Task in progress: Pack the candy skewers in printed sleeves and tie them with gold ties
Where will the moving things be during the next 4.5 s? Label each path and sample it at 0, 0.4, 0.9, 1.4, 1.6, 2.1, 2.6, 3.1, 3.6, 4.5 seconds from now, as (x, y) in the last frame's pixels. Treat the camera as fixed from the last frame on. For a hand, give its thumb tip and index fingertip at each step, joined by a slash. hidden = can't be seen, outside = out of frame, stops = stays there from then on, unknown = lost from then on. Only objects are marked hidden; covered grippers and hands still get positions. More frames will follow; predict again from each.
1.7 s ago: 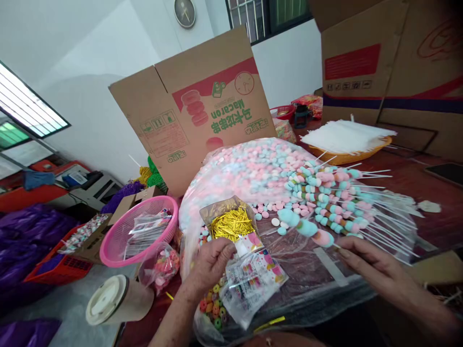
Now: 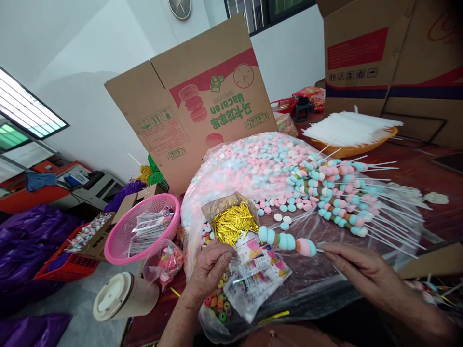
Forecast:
pastel marshmallow candy skewer: (287, 242) (281, 253) (279, 248) (281, 260) (282, 260) (278, 264) (256, 253) (239, 250) (238, 255) (229, 258)
clear printed sleeve: (247, 251) (243, 249) (244, 249) (246, 259) (245, 258) (249, 261) (243, 249) (239, 250) (238, 255) (229, 258)
left hand: (230, 255)/(237, 260) (224, 253)/(232, 256) (226, 255)/(234, 260) (228, 256)/(233, 259) (229, 253)/(233, 254) (234, 253)/(235, 254) (214, 226)/(199, 213) (233, 231)/(241, 238) unknown
right hand: (328, 259)/(314, 252) (321, 268)/(306, 261) (320, 262)/(306, 257) (324, 270)/(309, 266) (324, 267)/(310, 264) (319, 271)/(308, 270) (284, 267)/(286, 280) (255, 270)/(261, 280) (264, 274)/(259, 272) (250, 273)/(262, 291)

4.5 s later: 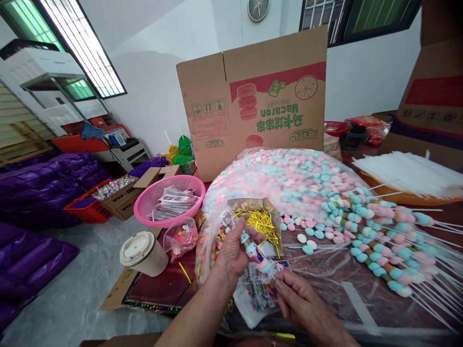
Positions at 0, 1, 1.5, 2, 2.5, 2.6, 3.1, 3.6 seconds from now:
pastel marshmallow candy skewer: (255, 254) (254, 247) (254, 245) (254, 251) (245, 235) (246, 236) (281, 236) (287, 234)
clear printed sleeve: (255, 254) (254, 247) (254, 245) (254, 251) (245, 235) (246, 236) (281, 236) (287, 234)
left hand: (243, 218)/(248, 219) (241, 212)/(250, 225) (245, 217)/(251, 217) (245, 222)/(249, 233) (258, 235)/(265, 253) (257, 238)/(270, 256) (280, 262)/(278, 282) (258, 259)/(262, 243)
right hand: (274, 276)/(280, 298) (279, 281)/(277, 294) (286, 280)/(285, 300) (287, 287)/(283, 292) (270, 276)/(264, 283) (270, 274)/(263, 277) (267, 285)/(258, 285) (288, 278)/(295, 300)

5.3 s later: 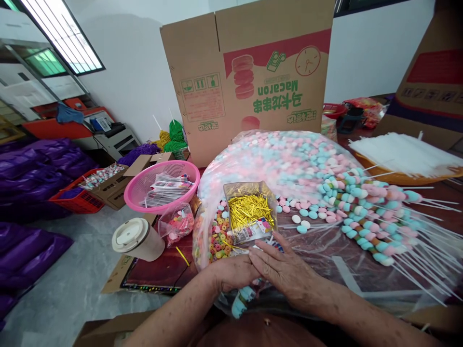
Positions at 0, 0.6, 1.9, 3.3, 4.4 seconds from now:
pastel marshmallow candy skewer: (245, 297) (265, 272) (199, 273) (199, 278) (229, 261)
clear printed sleeve: (245, 297) (265, 272) (199, 273) (199, 278) (229, 261)
left hand: (272, 272)/(264, 273) (257, 271)/(263, 268) (205, 249)/(203, 252) (204, 251)/(200, 253) unknown
right hand: (271, 271)/(254, 263) (274, 266)/(279, 280) (230, 241)/(229, 245) (226, 244)/(226, 249) (239, 241)/(242, 247)

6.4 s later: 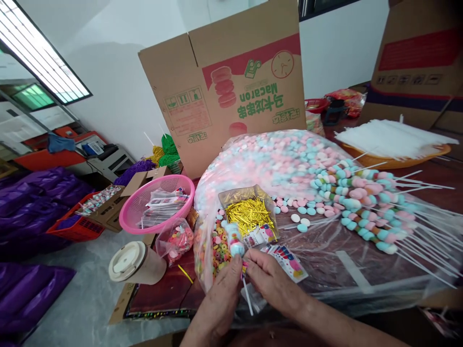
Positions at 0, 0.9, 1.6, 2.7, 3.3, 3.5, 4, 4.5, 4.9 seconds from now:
pastel marshmallow candy skewer: hidden hidden (402, 259) hidden (319, 267) (318, 254) (289, 251) (282, 251) (278, 249)
clear printed sleeve: (259, 236) (265, 231) (295, 253) (295, 249) (300, 261) (296, 248) (282, 249) (278, 251) (275, 249)
left hand: (242, 255)/(254, 255) (260, 234)/(260, 237) (294, 255)/(289, 264) (276, 252)/(285, 250) (291, 251)/(285, 252) (280, 230)/(271, 211) (259, 205)/(269, 214) (269, 217)/(276, 227) (275, 224)/(274, 225)
right hand: (241, 260)/(250, 277) (373, 268)/(367, 253) (302, 251)/(306, 256) unknown

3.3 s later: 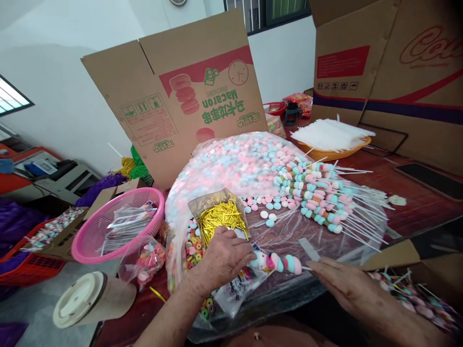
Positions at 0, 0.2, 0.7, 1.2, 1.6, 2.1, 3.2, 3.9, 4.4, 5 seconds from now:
pastel marshmallow candy skewer: (277, 262) (277, 250) (247, 254) (240, 255) (237, 254) (231, 249) (222, 248) (218, 248) (220, 247) (223, 249)
clear printed sleeve: (260, 260) (260, 248) (244, 253) (241, 255) (238, 254) (232, 249) (223, 248) (219, 248) (221, 247) (224, 248)
left hand: (251, 253)/(248, 254) (239, 234)/(231, 217) (220, 213)/(230, 220) (228, 223)/(237, 231) (234, 230)/(237, 229) (213, 224)/(220, 222) (204, 221)/(216, 228) (195, 224)/(218, 228) (203, 225)/(213, 221) (206, 226)/(217, 232)
right hand: (320, 271)/(301, 268) (312, 269)/(300, 272) (274, 280)/(266, 288) (259, 279)/(259, 294) (255, 275)/(266, 298) (255, 272)/(258, 291) (253, 271)/(250, 278) (253, 274)/(258, 291) (256, 266)/(258, 283) (266, 265)/(260, 268)

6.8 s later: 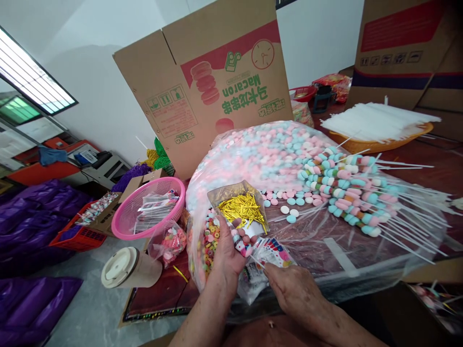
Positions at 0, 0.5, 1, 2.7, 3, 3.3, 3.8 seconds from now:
pastel marshmallow candy skewer: (239, 242) (244, 239) (242, 242) (240, 291) (237, 305) (248, 285) (200, 284)
clear printed sleeve: (239, 242) (244, 239) (242, 242) (240, 291) (237, 305) (248, 285) (200, 284)
left hand: (220, 216)/(239, 221) (246, 240)/(241, 238) (245, 252)/(247, 255) (249, 261)/(251, 270) (249, 269)/(241, 281) (244, 287)/(248, 288) (201, 262)/(203, 263)
right hand: (272, 276)/(268, 280) (276, 263)/(273, 271) (274, 271)/(269, 272) (247, 246)/(251, 257) (252, 277)/(237, 270) (256, 287)/(260, 297) (228, 230)/(229, 235)

